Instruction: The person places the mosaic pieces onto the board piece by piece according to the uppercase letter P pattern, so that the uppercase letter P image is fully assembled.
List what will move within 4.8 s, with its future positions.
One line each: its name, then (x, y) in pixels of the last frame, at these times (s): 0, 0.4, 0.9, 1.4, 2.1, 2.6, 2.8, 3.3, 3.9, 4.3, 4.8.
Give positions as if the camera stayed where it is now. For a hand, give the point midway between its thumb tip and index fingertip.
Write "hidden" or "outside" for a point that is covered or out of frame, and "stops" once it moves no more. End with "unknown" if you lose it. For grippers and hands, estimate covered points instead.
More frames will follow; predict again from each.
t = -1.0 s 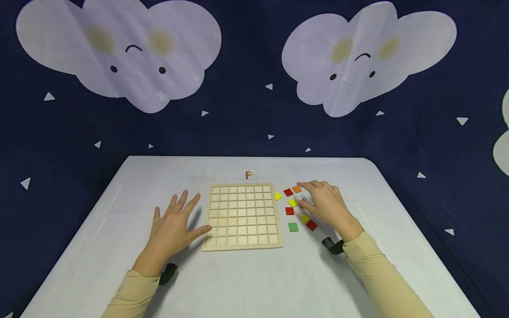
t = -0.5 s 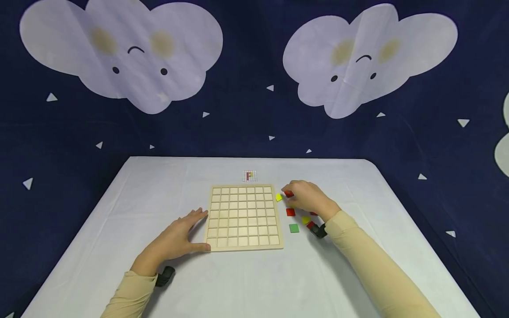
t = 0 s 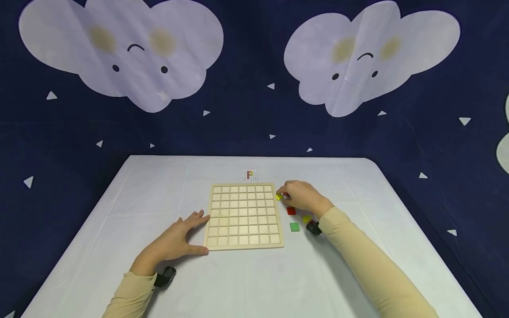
yellow square mosaic tile: (279, 197) (282, 197) (283, 197) (283, 197) (272, 192) (257, 193) (253, 194) stops
right hand: (281, 198) (285, 199) (284, 198) (285, 201) (273, 194) (258, 195) (255, 197) stops

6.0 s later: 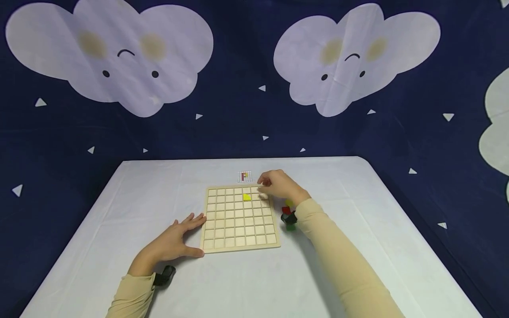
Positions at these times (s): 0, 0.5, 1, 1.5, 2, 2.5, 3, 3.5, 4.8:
orange square mosaic tile: (294, 188) (294, 188) (294, 188) (294, 188) (294, 188) (294, 188) (293, 187) (288, 182) (244, 188)
right hand: (259, 188) (293, 185) (303, 188) (305, 189) (302, 190) (295, 188) (295, 189) (288, 184) (244, 190)

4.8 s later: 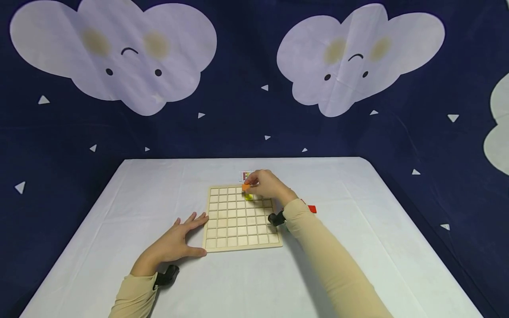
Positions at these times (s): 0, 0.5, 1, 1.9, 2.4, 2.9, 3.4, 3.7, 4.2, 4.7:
orange square mosaic tile: (246, 187) (242, 194) stops
right hand: (246, 189) (241, 196) (240, 198) (240, 199) (240, 199) (240, 199) (240, 199) (239, 199) (248, 188) (270, 183)

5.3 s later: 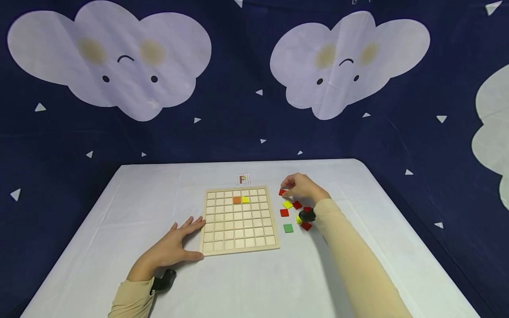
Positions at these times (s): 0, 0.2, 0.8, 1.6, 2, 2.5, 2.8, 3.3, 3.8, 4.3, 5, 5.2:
red square mosaic tile: (282, 193) (282, 192) (283, 192) (282, 192) (282, 191) (281, 189) (265, 186) (241, 189) (231, 198) stops
right hand: (283, 192) (284, 194) (283, 195) (284, 195) (283, 194) (281, 192) (265, 189) (241, 192) (230, 199) stops

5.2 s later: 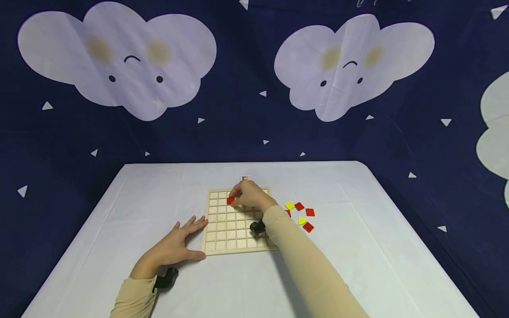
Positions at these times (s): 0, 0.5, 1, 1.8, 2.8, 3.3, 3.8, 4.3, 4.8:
red square mosaic tile: (299, 207) (299, 207) (299, 207) (299, 207) (299, 207) (299, 205) (298, 204) (297, 203) (290, 198)
right hand: (231, 203) (232, 202) (246, 191) (274, 193) (298, 208) (299, 207) (298, 206) (299, 206) (291, 200)

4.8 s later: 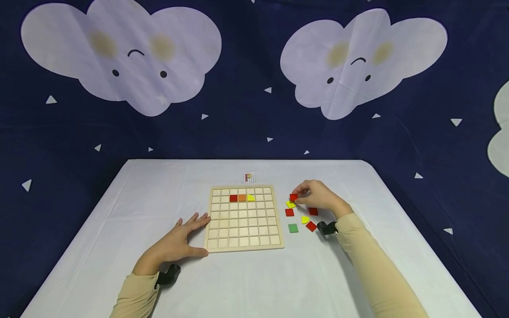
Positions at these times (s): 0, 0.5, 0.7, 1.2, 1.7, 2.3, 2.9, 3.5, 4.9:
red square mosaic tile: (293, 197) (276, 191) (269, 190) (252, 193) (240, 200) (234, 205) stops
right hand: (295, 199) (278, 193) (270, 192) (253, 195) (241, 202) (235, 206) (234, 207) (233, 207) (280, 204)

